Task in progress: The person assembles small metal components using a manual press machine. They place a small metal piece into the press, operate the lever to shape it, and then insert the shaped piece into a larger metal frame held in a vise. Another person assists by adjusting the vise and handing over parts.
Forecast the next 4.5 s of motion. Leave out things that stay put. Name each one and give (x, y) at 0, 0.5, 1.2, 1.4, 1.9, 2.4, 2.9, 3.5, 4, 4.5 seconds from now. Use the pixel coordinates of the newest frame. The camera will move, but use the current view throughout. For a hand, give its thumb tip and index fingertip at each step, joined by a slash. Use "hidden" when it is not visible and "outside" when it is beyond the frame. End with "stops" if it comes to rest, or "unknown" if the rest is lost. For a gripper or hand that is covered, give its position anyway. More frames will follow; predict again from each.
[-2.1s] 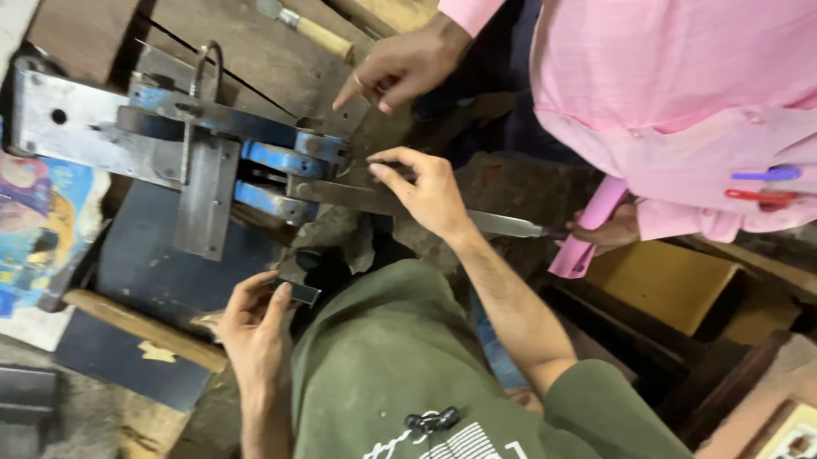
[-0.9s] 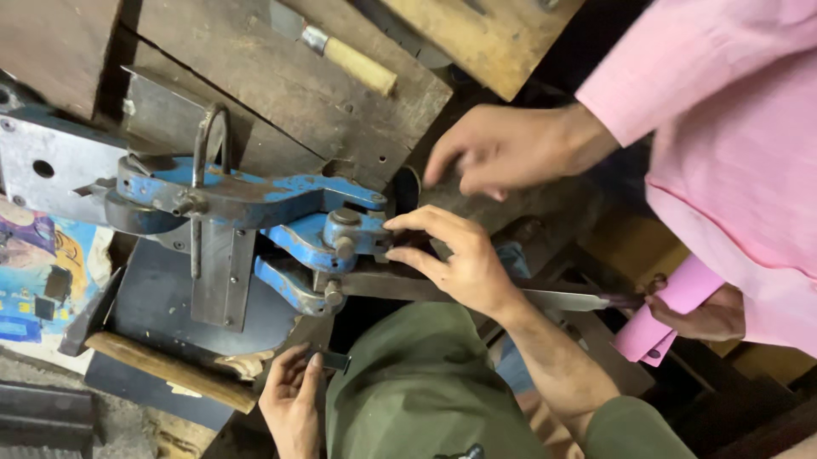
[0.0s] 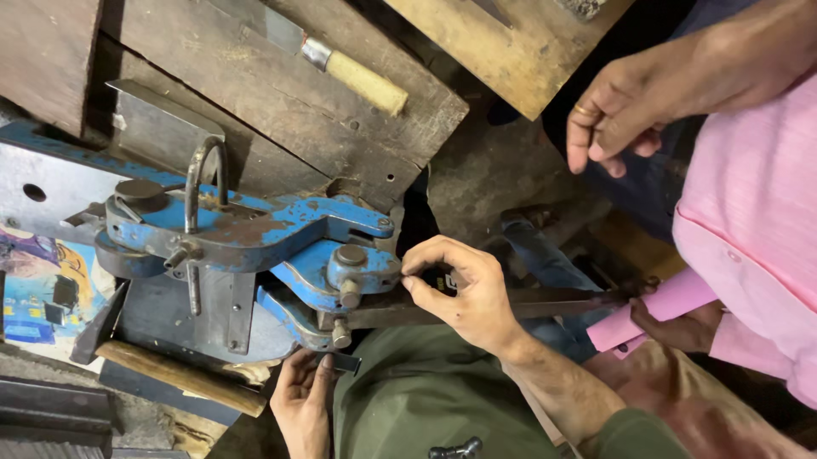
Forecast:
short bent dark metal piece: (345, 363) (352, 356) (356, 337) (359, 336) (371, 347) (385, 347) (370, 365) (354, 379) (329, 355) (268, 361)
small press adjusting screw: (401, 270) (412, 268) (458, 161) (476, 146) (489, 119) (482, 143) (484, 104) (578, 13) (581, 94) (475, 189)
left hand: (326, 361)/(316, 348) (335, 349)/(326, 334) (341, 311)/(330, 295) (344, 302)/(333, 284) (358, 309)/(346, 291) (371, 304)/(360, 284) (358, 316)/(347, 296) (344, 324)/(332, 307) (321, 301)/(307, 285) (274, 310)/(256, 309)
right hand: (408, 283)/(409, 273) (423, 277)/(423, 258) (471, 171)/(468, 157) (487, 151)/(480, 135) (501, 132)/(499, 120) (498, 139)/(506, 134) (505, 108)/(493, 96) (603, 8)/outside (596, 99)/(600, 78) (488, 193)/(484, 178)

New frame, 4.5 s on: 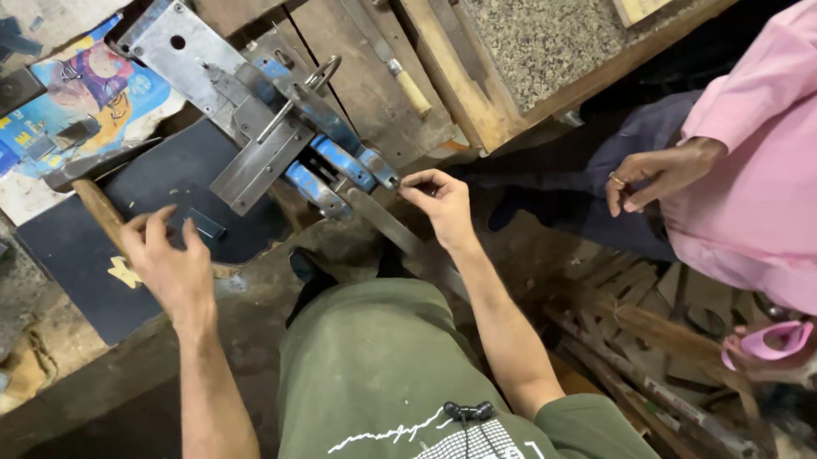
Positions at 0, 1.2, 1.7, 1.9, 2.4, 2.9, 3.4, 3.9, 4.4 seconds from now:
small press adjusting screw: (398, 185) (369, 194) (379, 207) (386, 209) (390, 216) (359, 221) (335, 214) stops
left hand: (194, 223)/(181, 212) (360, 197)/(376, 180) (387, 260)/(393, 256) (391, 265)/(399, 261) (391, 269)/(392, 268) (374, 255)/(371, 240) (365, 214)/(381, 192) (356, 208)/(376, 190) (352, 203)/(369, 186)
right hand: (405, 190)/(406, 179) (375, 199)/(376, 191) (385, 217)/(384, 207) (394, 221)/(398, 212) (401, 220)/(393, 218) (363, 226)/(362, 222) (347, 220)/(337, 218) (343, 215)/(336, 216) (340, 215)/(331, 214)

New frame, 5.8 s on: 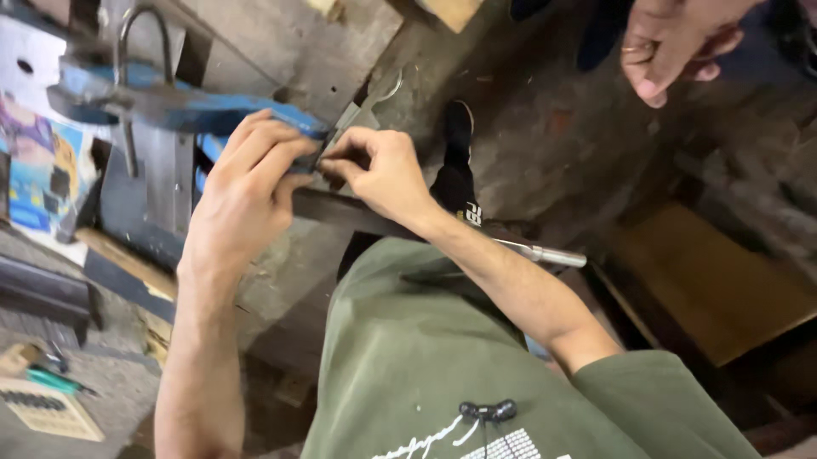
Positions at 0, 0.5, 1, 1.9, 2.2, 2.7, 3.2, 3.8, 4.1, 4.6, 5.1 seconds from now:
flat dark metal strip: hidden hidden hidden hidden hidden hidden hidden (448, 260) (429, 265) (412, 205) (386, 197)
small press adjusting screw: (318, 162) hidden hidden hidden (719, 111) (605, 160) (380, 185) stops
left hand: (299, 177)/(307, 147) (313, 233)/(312, 205) (219, 282)/(203, 280) (202, 165)/(186, 158) (234, 193)/(211, 182) (217, 211)/(181, 188) (113, 156)/(112, 148) (431, 331)/(433, 329) (405, 269)/(402, 249) (368, 219)/(360, 213) (360, 200)/(353, 180)
right hand: (329, 164)/(327, 161) (351, 191)/(348, 182) (578, 53)/(571, 29) outside (803, 20)/outside (661, 108)/(670, 84) (683, 141)/(701, 115) (470, 256)/(469, 220) (448, 276)/(441, 248) (418, 214)/(409, 192) (394, 205)/(388, 187)

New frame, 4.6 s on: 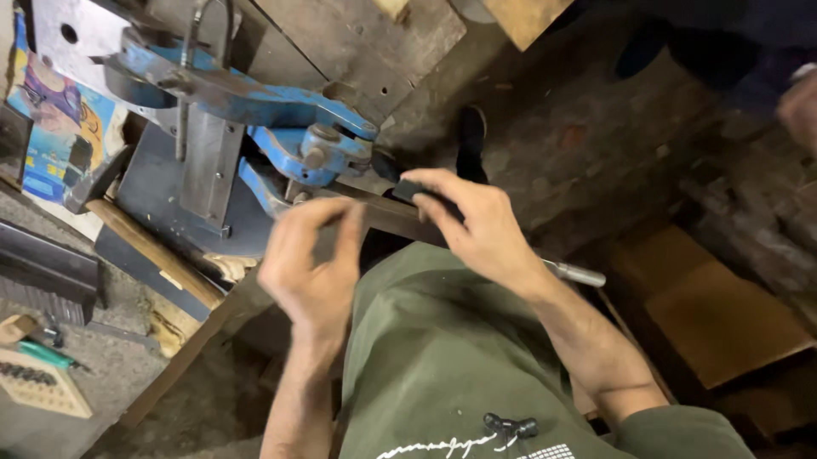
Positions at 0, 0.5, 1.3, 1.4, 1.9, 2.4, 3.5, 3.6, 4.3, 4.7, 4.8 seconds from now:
flat dark metal strip: (411, 193) (379, 181) (376, 180) (379, 179) (379, 179) (380, 180) (386, 167) (391, 165) (391, 174) (396, 175) (398, 176)
small press adjusting screw: (369, 161) (369, 161) (369, 161) (369, 161) (369, 161) (369, 161) (383, 159) (386, 159) (383, 163) stops
left hand: (355, 209)/(343, 202) (346, 184)/(336, 158) (356, 177)/(341, 157) (356, 178)/(344, 156) (359, 178)/(343, 158) (360, 179)/(345, 158) (365, 168)/(359, 145) (373, 169)/(363, 141) (365, 169)/(360, 143) stops
right hand: (419, 204)/(408, 176) (389, 192)/(382, 169) (383, 185)/(374, 162) (385, 185)/(377, 162) (385, 187)/(379, 164) (388, 185)/(380, 164) (395, 179)/(389, 155) (394, 175)/(386, 156) (402, 177)/(396, 163) (393, 186)/(392, 167) (391, 186)/(386, 165)

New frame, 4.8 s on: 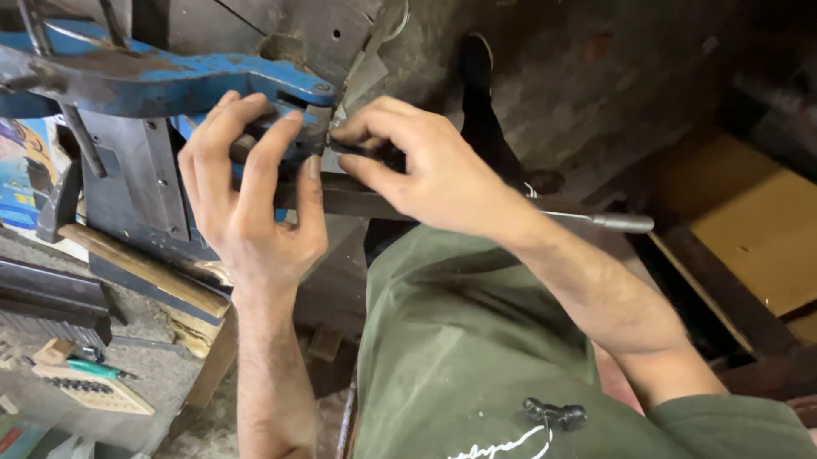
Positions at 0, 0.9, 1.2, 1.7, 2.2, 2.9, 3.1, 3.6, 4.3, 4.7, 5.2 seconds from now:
small press adjusting screw: (328, 140) (334, 143) (345, 146) (351, 150) (344, 153) (341, 147) (339, 144) (352, 136) (349, 135) (346, 137) (327, 137)
left hand: (313, 154)/(296, 114) (307, 157)/(299, 131) (310, 155)/(302, 123) (318, 155)/(310, 127) (322, 164)/(307, 130) (316, 159)/(305, 129) (311, 161)/(299, 134) (321, 161)/(307, 128) (261, 197)/(247, 190) (342, 185)/(353, 156) (300, 145)/(343, 112)
right hand: (354, 163)/(344, 136) (360, 155)/(353, 153) (371, 155)/(362, 158) (377, 153)/(369, 163) (366, 161)/(364, 162) (384, 158)/(365, 139) (364, 161)/(366, 144) (368, 151)/(363, 146) (347, 163)/(360, 137) (366, 154)/(365, 138) (336, 170)/(330, 140)

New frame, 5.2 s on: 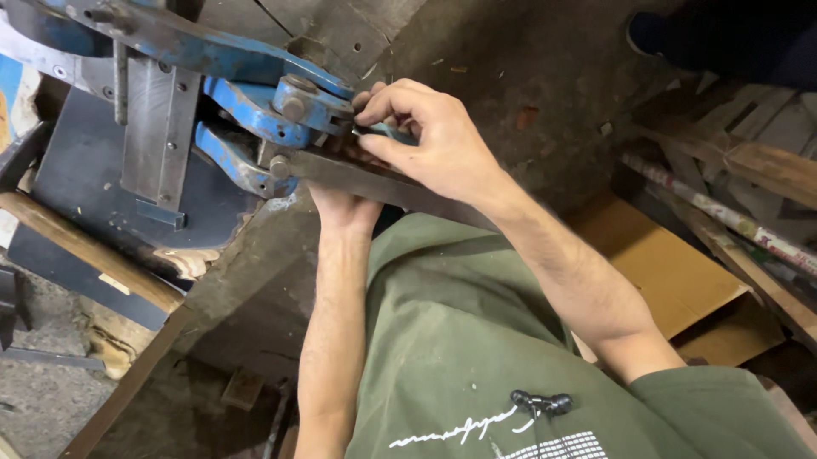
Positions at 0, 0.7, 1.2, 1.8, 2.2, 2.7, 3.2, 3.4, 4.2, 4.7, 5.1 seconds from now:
flat dark metal strip: (387, 131) (389, 130) (385, 126) (382, 112) (379, 113) (392, 124) (398, 130) (402, 120) (405, 122) (424, 133) (414, 125)
small press adjusting screw: (350, 124) (360, 116) (357, 113) (365, 104) (365, 106) (373, 112) (373, 109) (375, 103) (382, 111) (385, 109) (388, 104)
left hand: (320, 130)/(362, 108) (314, 123)/(375, 92) (304, 133)/(375, 84) (315, 118)/(376, 83) (321, 120)/(370, 93) (365, 115)/(383, 104) (363, 108)/(376, 104) (360, 102)/(391, 82) (365, 111)/(399, 69) (370, 105)/(405, 69) (373, 102)/(412, 67)
right hand: (366, 143)/(368, 115) (376, 135)/(379, 114) (372, 126)/(375, 113) (388, 128)/(376, 92) (390, 117)/(386, 94) (385, 125)/(391, 107) (423, 136)/(422, 162) (425, 140)/(415, 140) (426, 143)/(415, 111) (423, 156)/(424, 106) (422, 135)/(425, 121)

